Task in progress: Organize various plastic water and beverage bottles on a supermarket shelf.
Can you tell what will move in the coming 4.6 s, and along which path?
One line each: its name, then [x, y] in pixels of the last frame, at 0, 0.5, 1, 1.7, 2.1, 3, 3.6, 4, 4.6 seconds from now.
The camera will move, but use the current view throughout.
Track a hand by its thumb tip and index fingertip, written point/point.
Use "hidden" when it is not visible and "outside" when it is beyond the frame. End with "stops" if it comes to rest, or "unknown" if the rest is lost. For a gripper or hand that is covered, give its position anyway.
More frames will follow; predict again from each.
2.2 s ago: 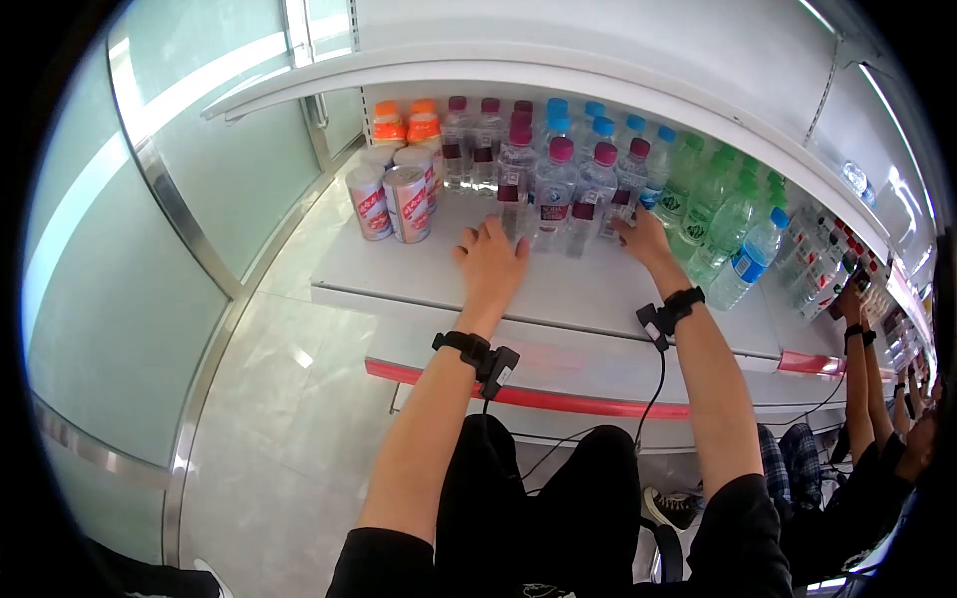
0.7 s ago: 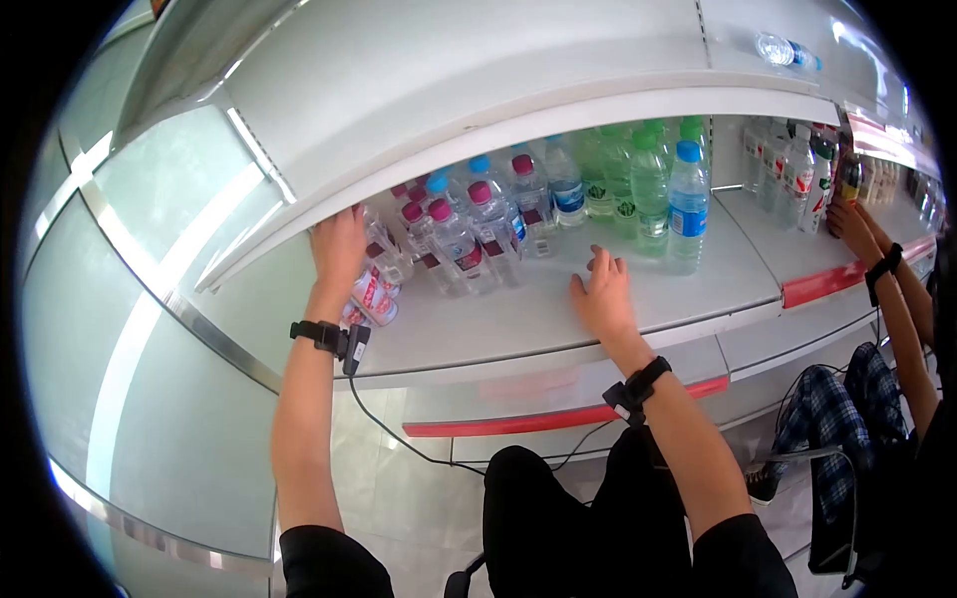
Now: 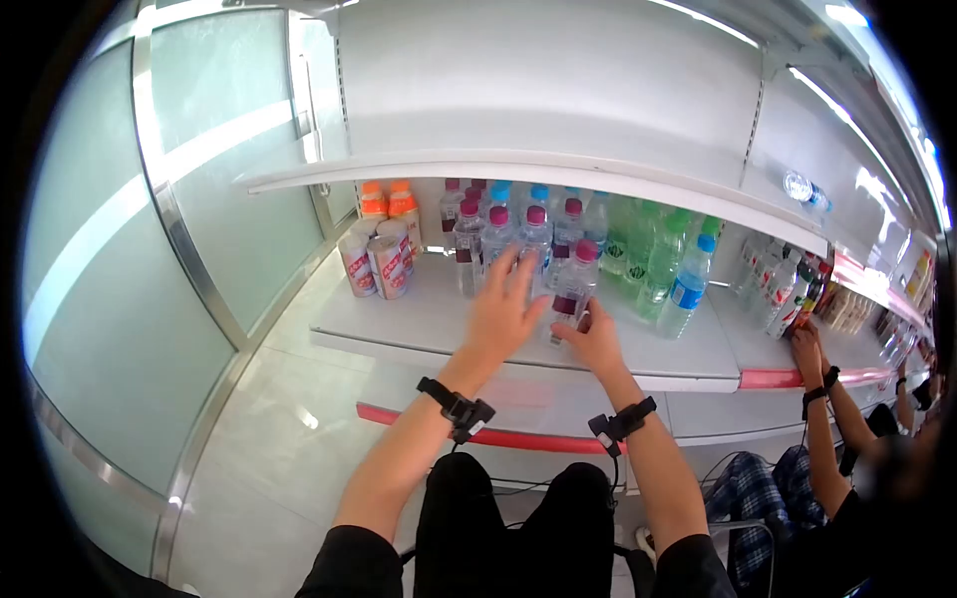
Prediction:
clear water bottle with maroon cap: [573, 292] [561, 259] stops
clear water bottle with maroon cap: [452, 218] [452, 218] [452, 218] [443, 226] [431, 233] [583, 306] [597, 252] stops
left hand: [548, 293]/[537, 256] [486, 292]/[456, 272] [442, 241]/[439, 226] [445, 199]/[432, 179] [423, 197]/[415, 186] [528, 265]/[530, 249] [504, 332]/[496, 314] [504, 333]/[496, 312] [481, 289]/[449, 270]
right hand: [549, 328]/[574, 302] [554, 290]/[572, 284] [574, 321]/[577, 318] [569, 319]/[574, 320] [569, 317]/[576, 318] [577, 337]/[603, 309] [590, 268]/[607, 254] [592, 271]/[611, 261] [661, 312]/[692, 303]

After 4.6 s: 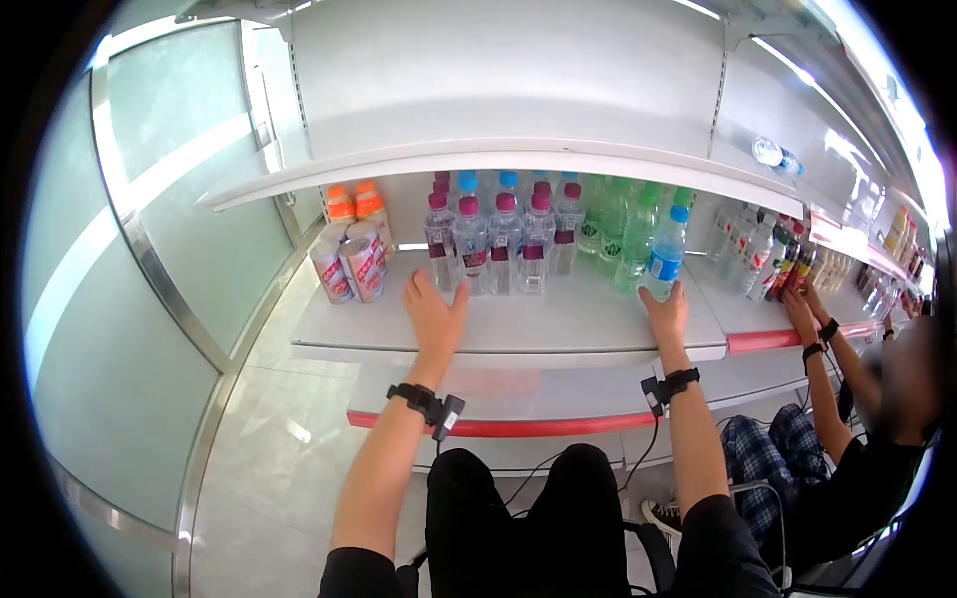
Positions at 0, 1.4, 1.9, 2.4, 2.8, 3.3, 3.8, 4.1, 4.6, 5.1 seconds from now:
water bottle with blue cap and blue label: [665, 257] [569, 237] stops
green water bottle with green cap: [639, 238] [637, 235] [504, 258] [449, 257] [431, 248] stops
green water bottle with green cap: [679, 203] [679, 203] [679, 203] [679, 203] [668, 234] [570, 269] [477, 261] stops
green water bottle with green cap: [613, 221] [613, 221] [613, 221] [613, 221] [613, 221] [613, 221] [613, 221] [613, 221] [620, 228] [547, 279]
left hand: [457, 282]/[424, 266] [470, 289]/[436, 261] [455, 283]/[439, 274] [460, 291]/[431, 266] [447, 288]/[414, 267] [455, 279]/[417, 265] [471, 287]/[415, 258] [470, 286]/[409, 254] stops
right hand: [641, 287]/[670, 275] [622, 260]/[654, 250] [483, 294]/[504, 272] [567, 284]/[583, 263] [650, 263]/[678, 244] [539, 309]/[561, 283] [528, 299]/[548, 271] [608, 242]/[633, 239] [609, 255]/[631, 254] [536, 298]/[554, 283]

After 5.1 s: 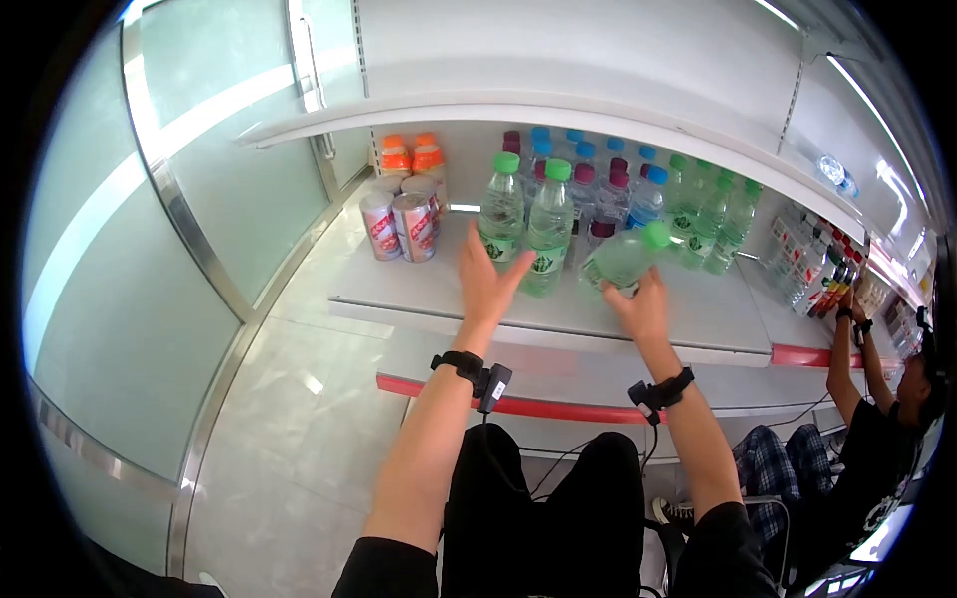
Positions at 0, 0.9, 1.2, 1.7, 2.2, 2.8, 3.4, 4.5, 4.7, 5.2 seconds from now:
green water bottle with green cap: [501, 214] [471, 211] [462, 190] [469, 171] [490, 162] [490, 162] hidden hidden hidden hidden
green water bottle with green cap: [549, 229] [549, 229] [549, 229] [549, 229] [548, 224] [464, 209] [471, 177] [482, 154] stops
green water bottle with green cap: [622, 260] [590, 232] [590, 228] [591, 225] [590, 225] [586, 226] [585, 224] [470, 205] [473, 194] [469, 203]
left hand: [536, 255]/[475, 213] [489, 246]/[455, 231] [475, 226]/[443, 204] [476, 208]/[468, 189] [546, 252]/[526, 235] [483, 228]/[455, 219] [482, 211]/[461, 195] [490, 240]/[462, 228] [485, 225]/[458, 212] [480, 262]/[469, 249]
right hand: [605, 278]/[623, 265] [565, 266]/[597, 259] [569, 265]/[598, 259] [568, 266]/[594, 263] [569, 265]/[594, 260] [568, 266]/[594, 260] [569, 269]/[594, 256] [564, 282]/[572, 260] [564, 280]/[571, 260] [572, 274]/[578, 260]

